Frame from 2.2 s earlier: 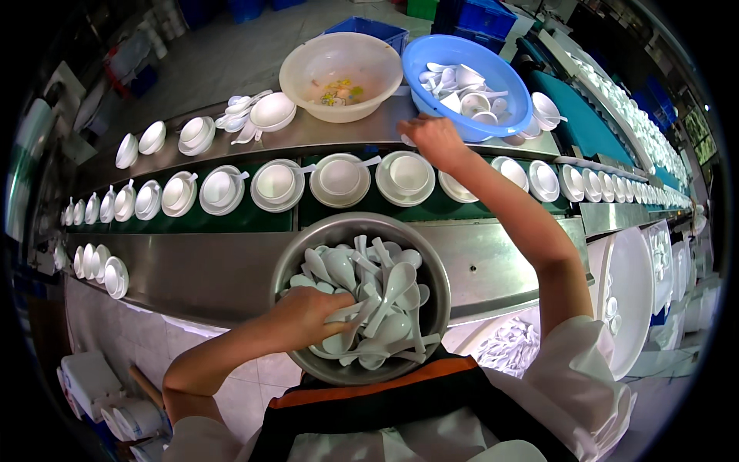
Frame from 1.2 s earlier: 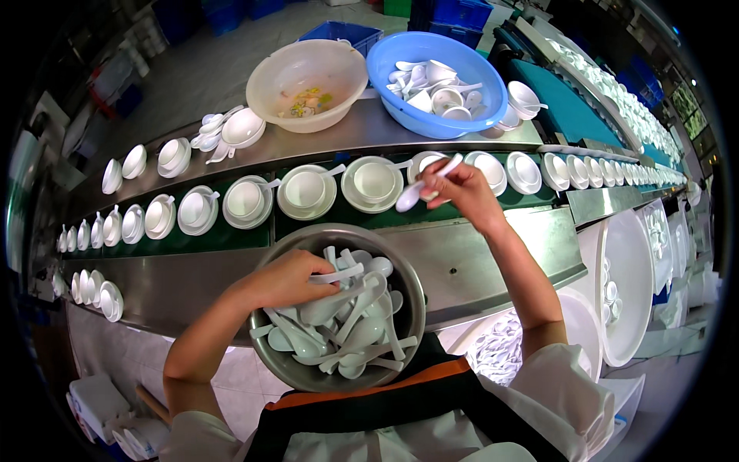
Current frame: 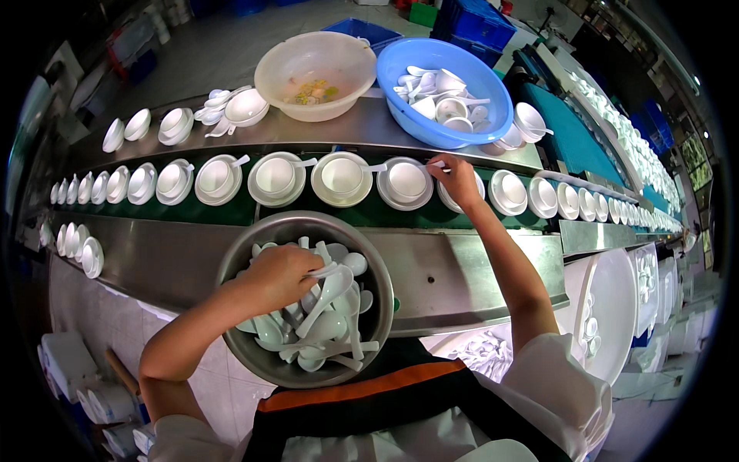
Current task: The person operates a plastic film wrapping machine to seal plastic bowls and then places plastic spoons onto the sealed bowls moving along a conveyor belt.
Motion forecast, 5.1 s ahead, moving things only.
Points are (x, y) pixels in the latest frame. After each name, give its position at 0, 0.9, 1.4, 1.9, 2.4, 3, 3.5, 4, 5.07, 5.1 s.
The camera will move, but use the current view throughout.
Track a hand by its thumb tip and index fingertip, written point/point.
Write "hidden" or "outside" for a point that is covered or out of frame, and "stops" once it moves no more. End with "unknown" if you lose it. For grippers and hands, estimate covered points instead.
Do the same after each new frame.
white spoon: hidden (347, 185) (428, 143) (338, 167) hidden hidden hidden hidden hidden hidden
white spoon: hidden hidden hidden (360, 212) (416, 166) hidden hidden hidden hidden hidden
white spoon: hidden hidden hidden hidden hidden (399, 152) (409, 176) hidden hidden hidden
white spoon: hidden hidden hidden hidden hidden hidden (366, 207) (407, 160) hidden hidden
left hand: (314, 281)/(314, 273) (359, 178)/(365, 184) (358, 250)/(360, 234) (324, 190)/(322, 187) (324, 266)/(330, 259) (352, 225)/(342, 206) (362, 224)/(361, 209) (309, 273)/(310, 264) (361, 227)/(345, 228) (362, 216)/(346, 219)
right hand: (432, 169)/(436, 162) (422, 170)/(424, 165) (452, 142)/(453, 139) (400, 182)/(388, 170) (426, 169)/(423, 161) (401, 151)/(395, 149) (413, 155)/(404, 149) (427, 159)/(427, 157) (401, 169)/(403, 148) (394, 174)/(393, 149)

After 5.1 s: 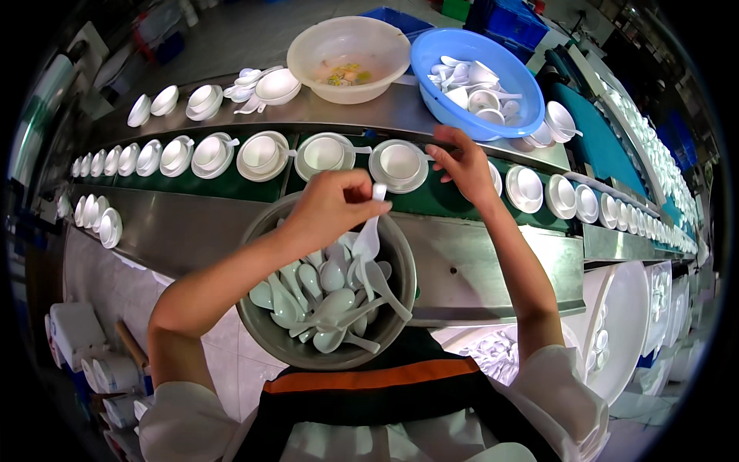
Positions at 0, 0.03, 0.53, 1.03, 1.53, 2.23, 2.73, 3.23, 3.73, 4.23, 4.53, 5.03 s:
white spoon: (369, 229) (373, 219) (451, 140) hidden hidden hidden hidden hidden hidden hidden hidden hidden
white spoon: hidden hidden hidden (386, 175) (398, 137) (415, 153) (218, 148) stops
white spoon: hidden hidden hidden (377, 178) (317, 137) (345, 143) (276, 139) stops
white spoon: hidden hidden hidden hidden hidden hidden (358, 250) (386, 124) (277, 144) stops
white spoon: hidden hidden hidden hidden hidden hidden hidden (308, 159) (212, 200) (192, 196) (183, 194) (171, 192)
small white cup: hidden hidden hidden hidden hidden hidden (421, 166) (421, 166) (259, 157) (183, 233) (195, 235) (191, 243)
small white cup: hidden hidden hidden hidden hidden hidden (108, 228) (108, 228) (108, 228) (113, 230) (129, 230) (181, 165)
left hand: (385, 209)/(369, 209) (387, 197)/(370, 199) (346, 265)/(335, 250) (384, 188)/(377, 175) (329, 108)/(334, 126) (341, 151)/(340, 142) (332, 242)/(331, 236) (292, 175)/(284, 178) (204, 202)/(201, 198) (110, 238)/(109, 241) (123, 239)/(122, 241) (175, 169)/(167, 171)
right hand: (430, 153)/(434, 132) (423, 157)/(424, 132) (448, 136)/(444, 136) (403, 159)/(400, 173) (437, 129)/(434, 119) (418, 161)/(411, 141) (394, 271)/(384, 265) (419, 126)/(411, 119) (284, 176)/(284, 166) (219, 247)/(209, 245) (221, 255)/(216, 250) (197, 203)/(192, 188)

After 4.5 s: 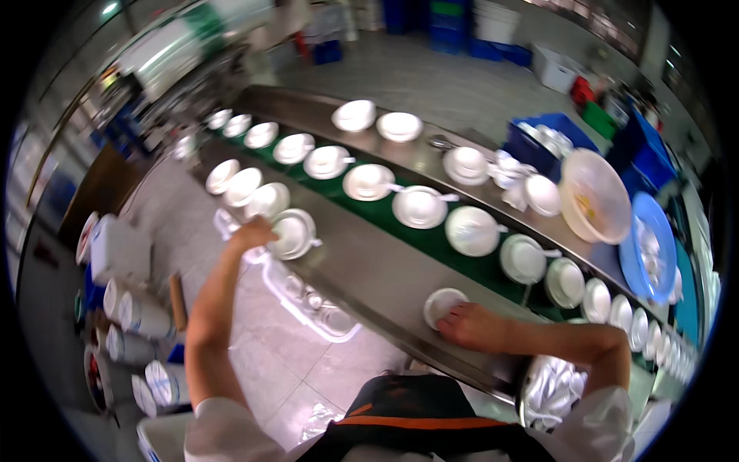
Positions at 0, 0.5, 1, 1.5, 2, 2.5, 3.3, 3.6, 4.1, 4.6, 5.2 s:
steel basin of spoons: (557, 390) (557, 390) (557, 390) (557, 390) (557, 390) (557, 390) (436, 343) (435, 347) (435, 357) stops
white spoon: (425, 251) (389, 232) (381, 187) (506, 214) hidden hidden hidden hidden hidden hidden hidden
small white cup: (446, 310) (443, 318) (443, 318) (443, 318) (443, 318) (411, 294) (334, 260) stops
small white cup: (289, 234) (419, 212) (403, 197) hidden hidden hidden hidden hidden hidden hidden hidden
white spoon: hidden hidden hidden hidden hidden (565, 344) (429, 184) (410, 188) (410, 188) hidden hidden
white spoon: hidden hidden hidden hidden hidden hidden hidden hidden (416, 194) (422, 169) (421, 179)
white spoon: hidden hidden hidden hidden hidden hidden (468, 319) (468, 319) (476, 288) (467, 202) (477, 208)
left hand: (275, 240)/(268, 238) (404, 210)/(391, 206) (398, 172)/(391, 167) (505, 223)/(500, 215) (487, 228)/(494, 199) (432, 304)/(442, 279) (388, 299)/(400, 290) (401, 279)/(416, 260) (407, 213)/(407, 209) (409, 168)/(410, 164) (417, 293)/(423, 285)
right hand: (455, 334)/(450, 328) (449, 273)/(446, 253) (444, 196)/(445, 178) (596, 310)/(597, 299) (570, 360)/(577, 349) (567, 357)/(573, 354) (442, 189)/(440, 186) (431, 225)/(442, 220) (476, 300)/(480, 265) (473, 207)/(480, 207) (468, 307)/(465, 299)

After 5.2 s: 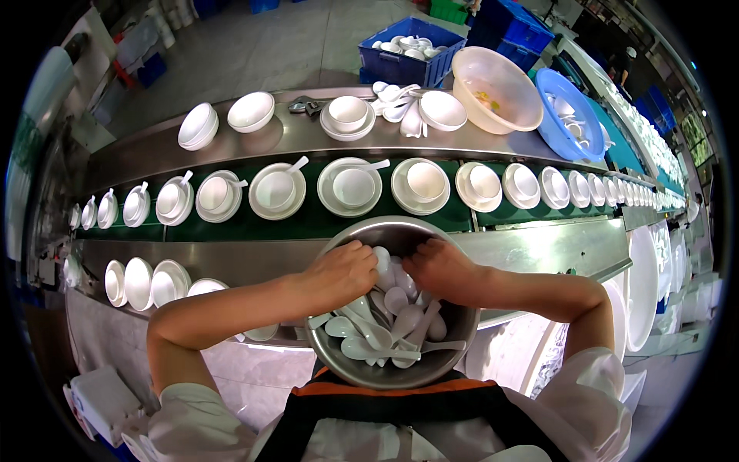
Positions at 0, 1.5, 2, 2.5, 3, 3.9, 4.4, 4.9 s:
steel basin of spoons: (393, 304) (393, 304) (393, 304) (393, 304) (448, 302) (497, 284) (525, 275) (565, 264)
white spoon: hidden (464, 148) (441, 173) (429, 164) hidden hidden hidden hidden
white spoon: hidden (525, 264) (568, 250) (501, 206) (504, 177) hidden hidden hidden
white spoon: hidden hidden hidden hidden hidden (520, 181) (513, 155) hidden
white spoon: hidden hidden hidden hidden (459, 210) (496, 223) (496, 222) (517, 182)
left hand: (365, 292)/(366, 282) (465, 144)/(461, 142) (457, 159)/(445, 155) (426, 172)/(419, 169) (473, 214)/(459, 215) (522, 231)/(503, 241) (519, 229)/(498, 239) (535, 190)/(530, 190)
right hand: (422, 271)/(414, 265) (524, 296)/(520, 286) (578, 226)/(566, 241) (509, 219)/(506, 196) (521, 170)/(516, 162) (533, 180)/(527, 172) (529, 160)/(524, 156) (549, 186)/(545, 168)

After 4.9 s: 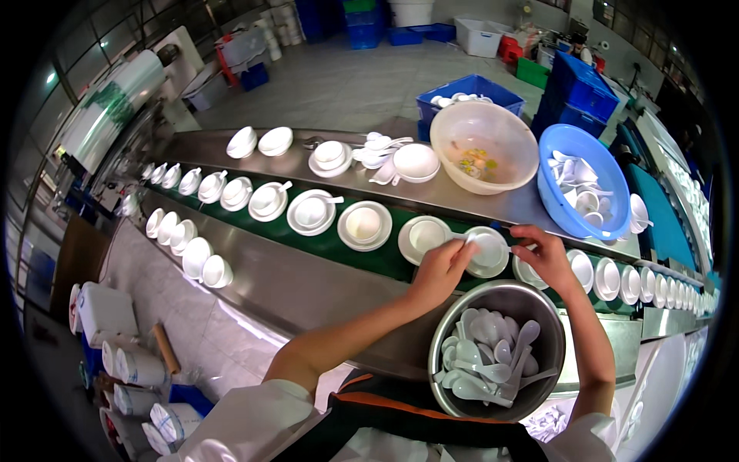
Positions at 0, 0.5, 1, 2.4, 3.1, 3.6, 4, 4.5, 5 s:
small white cup: (216, 271) (216, 271) (216, 271) (216, 271) (265, 290) (435, 245) (583, 178) (561, 161) (561, 161)
stained white cup: (364, 224) (364, 224) (364, 224) (247, 283) (256, 287) (457, 243) (588, 177) (564, 159) (564, 159)
small white cup: (330, 155) (330, 155) (330, 155) (383, 223) (365, 222) stops
white spoon: (464, 238) (558, 216) (523, 256) hidden hidden hidden hidden hidden hidden
white spoon: hidden hidden hidden hidden hidden hidden hidden (528, 357) (583, 256)
left hand: (473, 248)/(476, 249) (499, 231)/(499, 213) (364, 259)/(367, 255) (232, 282)/(229, 284) (250, 282)/(253, 275) (400, 282)/(403, 253) (489, 339)/(503, 312) (470, 362)/(481, 340) (501, 237)/(499, 235)
right hand: (516, 252)/(516, 231) (557, 219)/(556, 216) (548, 240)/(551, 225) (391, 221)/(392, 207) (350, 289)/(340, 264) (460, 240)/(452, 226) (593, 193)/(597, 189) (531, 387)/(537, 373) (599, 257)/(598, 254)

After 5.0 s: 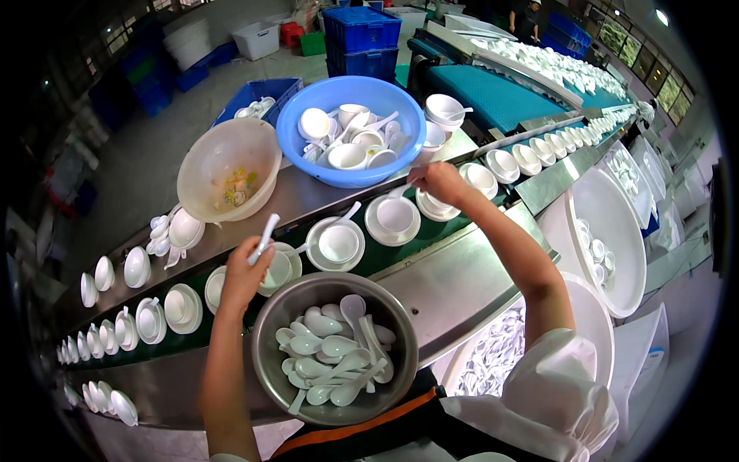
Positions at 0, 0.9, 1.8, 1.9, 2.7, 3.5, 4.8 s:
white spoon: (263, 239) (388, 214) (443, 160) (456, 151) hidden hidden hidden
bunch of white spoons: hidden hidden hidden hidden (461, 283) (479, 282) hidden
left hand: (272, 252)/(274, 249) (396, 215)/(393, 218) (444, 188)/(438, 172) (457, 205)/(456, 183) (422, 279)/(429, 272) (423, 267)/(419, 278) (441, 322)/(440, 313)
right hand: (415, 185)/(413, 182) (442, 167)/(440, 163) (459, 147)/(455, 146) (470, 141)/(468, 140) (463, 277)/(447, 264) (478, 278)/(470, 278) (504, 138)/(512, 124)

